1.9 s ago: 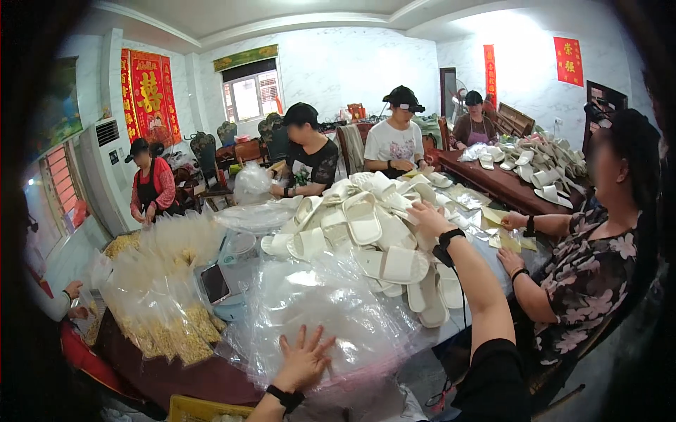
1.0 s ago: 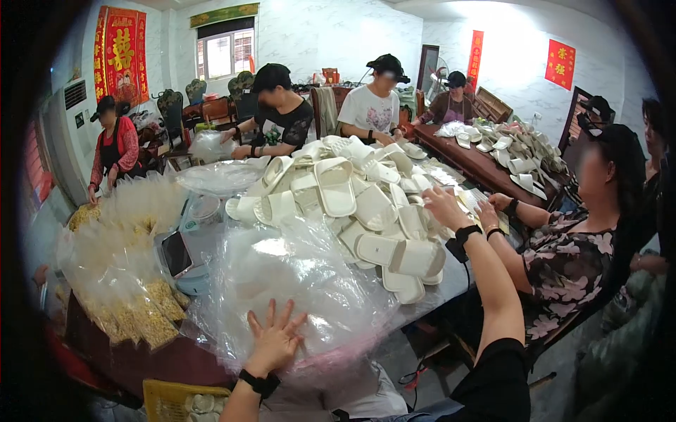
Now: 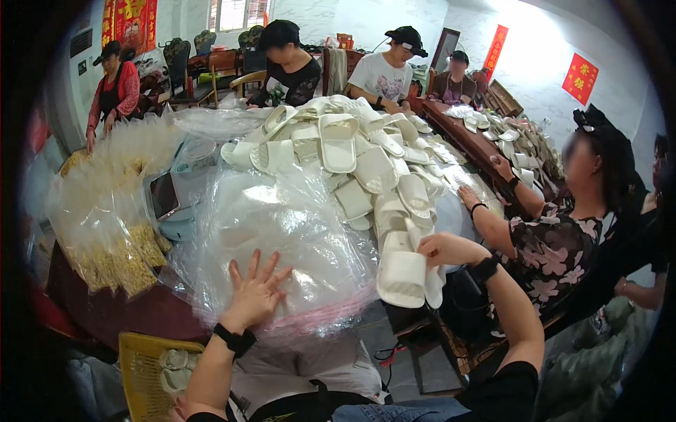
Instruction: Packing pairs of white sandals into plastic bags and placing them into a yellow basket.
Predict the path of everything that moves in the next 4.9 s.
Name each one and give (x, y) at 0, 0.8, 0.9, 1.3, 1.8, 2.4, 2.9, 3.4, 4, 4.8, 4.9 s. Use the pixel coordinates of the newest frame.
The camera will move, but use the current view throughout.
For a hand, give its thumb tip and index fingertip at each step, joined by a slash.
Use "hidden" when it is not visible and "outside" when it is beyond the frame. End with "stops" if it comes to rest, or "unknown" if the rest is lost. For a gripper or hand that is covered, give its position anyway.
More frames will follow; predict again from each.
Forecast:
pair of white sandals: (407, 270) (436, 227) (436, 229) (442, 229) (453, 228) (452, 241) (449, 227) (447, 245) (441, 238) (429, 256) (400, 272)
clear plastic bag: (283, 251) (283, 251) (283, 251) (283, 251) (283, 251) (283, 251) (283, 251) (283, 251) (283, 251) (268, 253) (268, 254)
left hand: (285, 293)/(289, 270) (287, 300)/(269, 273) (294, 308)/(272, 279) (276, 315)/(270, 292) (276, 327)/(271, 298) (274, 324)/(271, 295) (267, 319)/(270, 295) (267, 308)/(269, 296) (269, 309)/(272, 295) (263, 293)/(264, 287) (263, 290)/(264, 286)
right hand: (429, 271)/(421, 263) (447, 224)/(446, 218) (454, 226)/(454, 223) (446, 236)/(445, 228) (439, 230)/(435, 222) (441, 243)/(437, 239) (438, 231)/(436, 230) (441, 251)/(434, 245) (432, 248)/(431, 246) (450, 263)/(451, 245) (442, 278)/(441, 255)

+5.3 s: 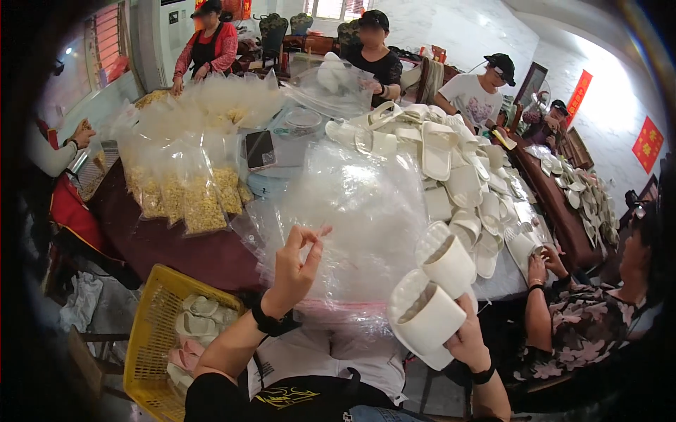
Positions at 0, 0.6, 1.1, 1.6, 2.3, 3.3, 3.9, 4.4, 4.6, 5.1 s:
pair of white sandals: (433, 295) (398, 301) (399, 281) (398, 277) (400, 264) (397, 270) (393, 242) (398, 241) (404, 242) (392, 225)
clear plastic bag: (354, 227) (354, 228) (355, 232) (370, 214) (366, 222) (379, 238) (377, 251) (374, 254) (377, 264) (370, 252)
stack of clear plastic bags: (338, 238) (338, 238) (338, 238) (338, 238) (338, 238) (338, 238) (338, 238) (338, 238) (325, 266) (331, 262)
left hand: (322, 247)/(318, 244) (347, 273)/(348, 269) (364, 298)/(367, 292) (365, 283)/(359, 281) (363, 286)/(376, 276) (353, 288)/(386, 268) (359, 344)/(396, 325) (340, 201)/(334, 167) (347, 219)/(352, 198) (338, 194)/(344, 182)
right hand: (445, 327)/(436, 308) (416, 331)/(407, 323) (393, 313)/(393, 308) (396, 300)/(391, 291) (397, 282)/(395, 269) (393, 290)/(392, 280) (392, 240)/(393, 233) (393, 249)/(392, 240) (399, 255)/(401, 255) (387, 234)/(391, 233)

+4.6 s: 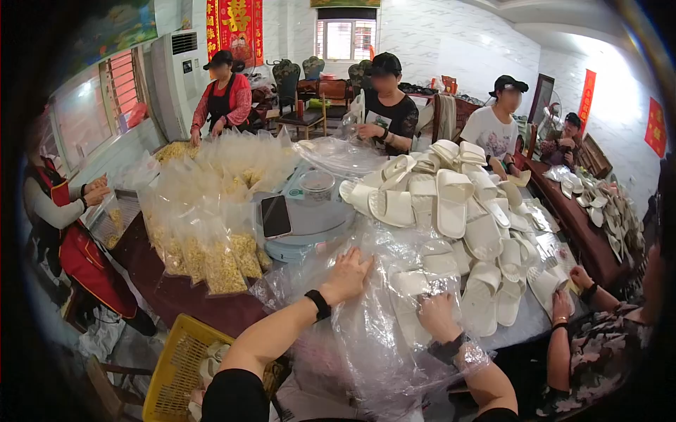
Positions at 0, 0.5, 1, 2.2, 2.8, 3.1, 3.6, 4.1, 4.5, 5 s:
pair of white sandals: (425, 295) (412, 279) (416, 277) (409, 278) (404, 286) (397, 289) (398, 292) (398, 286) (394, 288) (397, 291)
clear plastic bag: (399, 316) (393, 304) (394, 302) (387, 300) (406, 303) (398, 301) (396, 302) (398, 297) stops
stack of clear plastic bags: (346, 322) (356, 314) (359, 320) (364, 311) stops
left hand: (367, 276)/(370, 255) (357, 251)/(363, 238) (368, 307)/(377, 272) (360, 349)/(373, 328) (368, 321)/(355, 324) (349, 299)/(354, 302) (366, 333)/(374, 309) (353, 331)/(368, 290) (340, 317)/(352, 305) (337, 314)/(343, 303)
right hand: (421, 308)/(423, 307) (407, 288)/(412, 286) (414, 277)/(417, 274) (403, 287)/(404, 277) (463, 325)/(472, 303) (438, 329)/(453, 299) (425, 341)/(442, 333) (444, 347)/(437, 309) (451, 328)/(466, 282) (455, 325)/(451, 322)

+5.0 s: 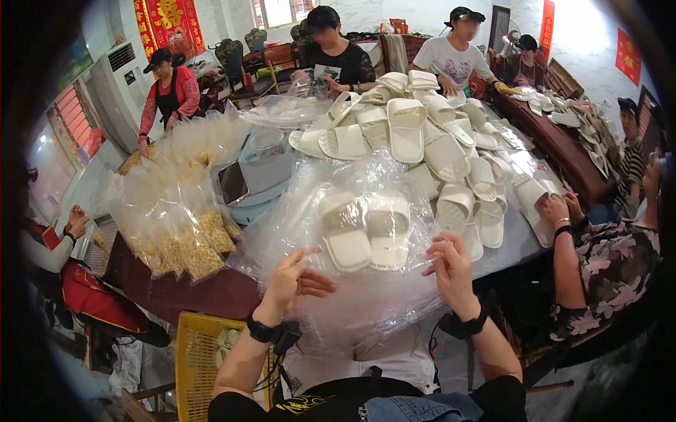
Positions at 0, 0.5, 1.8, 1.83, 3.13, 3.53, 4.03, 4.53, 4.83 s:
pair of white sandals: (365, 230) (361, 228) (201, 390) (204, 391) (259, 399) (265, 388) hidden hidden hidden
clear plastic bag: (367, 230) (364, 227) (209, 392) (212, 392) (261, 401) (267, 390) hidden hidden hidden
left hand: (310, 267)/(315, 254) (336, 265)/(333, 240) (218, 404)/(204, 395) (222, 404)/(209, 396) (293, 394)/(283, 378) (273, 393)/(266, 381) (280, 343)/(275, 329) (351, 322)/(347, 285) (351, 309)/(347, 272)
right hand: (435, 256)/(430, 252) (422, 269)/(424, 256) (406, 234)/(389, 218) (408, 234)/(391, 217) (402, 247)/(391, 234) (392, 247)/(379, 228) (382, 251)/(371, 236) (454, 174)/(450, 161) (435, 165)/(455, 134)

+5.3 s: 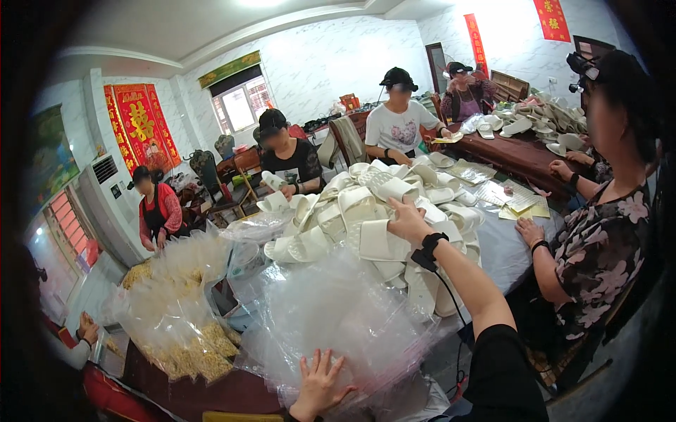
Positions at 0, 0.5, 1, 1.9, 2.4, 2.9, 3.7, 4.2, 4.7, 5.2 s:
pair of white sandals: (389, 237) (394, 214) (426, 305) (416, 343) (388, 340) (387, 357) (360, 339) (369, 343) (342, 327) (331, 313)
clear plastic bag: (336, 327) (336, 327) (333, 318) (325, 330) (321, 326) (336, 321) (331, 319) (333, 310) (342, 325) (339, 332)
left hand: (355, 386)/(343, 357) (352, 384)/(342, 359) (331, 371)/(333, 362) (348, 374)/(336, 371) (338, 371)/(340, 355) (336, 369)/(340, 336) (347, 367)/(354, 336) (352, 369)/(363, 338) (381, 395)/(401, 371) (378, 405)/(371, 375)
right hand: (387, 224)/(390, 199) (418, 204)/(410, 195) (465, 291)/(459, 281) (449, 331)/(446, 318) (424, 327)/(413, 320) (421, 344)/(400, 340) (381, 328)/(384, 325) (386, 346)/(386, 341) (365, 335)/(360, 328) (335, 316)/(337, 309)

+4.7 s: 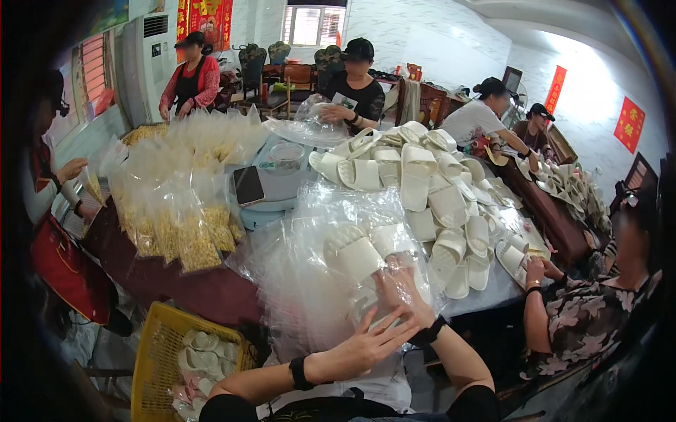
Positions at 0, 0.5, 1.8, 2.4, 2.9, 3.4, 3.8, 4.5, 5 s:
pair of white sandals: (376, 264) (358, 247) (361, 258) (361, 258) (361, 258) (357, 267) (358, 264) (351, 265) (298, 262)
clear plastic bag: (359, 264) (352, 270) (356, 269) (359, 269) (359, 266) (357, 262) (354, 257) (352, 256) (300, 257)
left hand: (377, 348)/(412, 328) (362, 358)/(377, 323) (307, 336)/(334, 323) (325, 324)/(333, 316) (313, 295)/(318, 295) (304, 293)/(305, 286) (318, 304)/(328, 284) (347, 298)/(356, 264) (251, 278)/(261, 254)
right hand: (379, 282)/(376, 273) (349, 252)/(353, 246) (436, 310)/(432, 306) (429, 333)/(412, 299) (415, 322)/(400, 305) (412, 293)/(408, 285) (401, 293)/(404, 277) (388, 280)/(390, 249) (371, 291)/(365, 263)

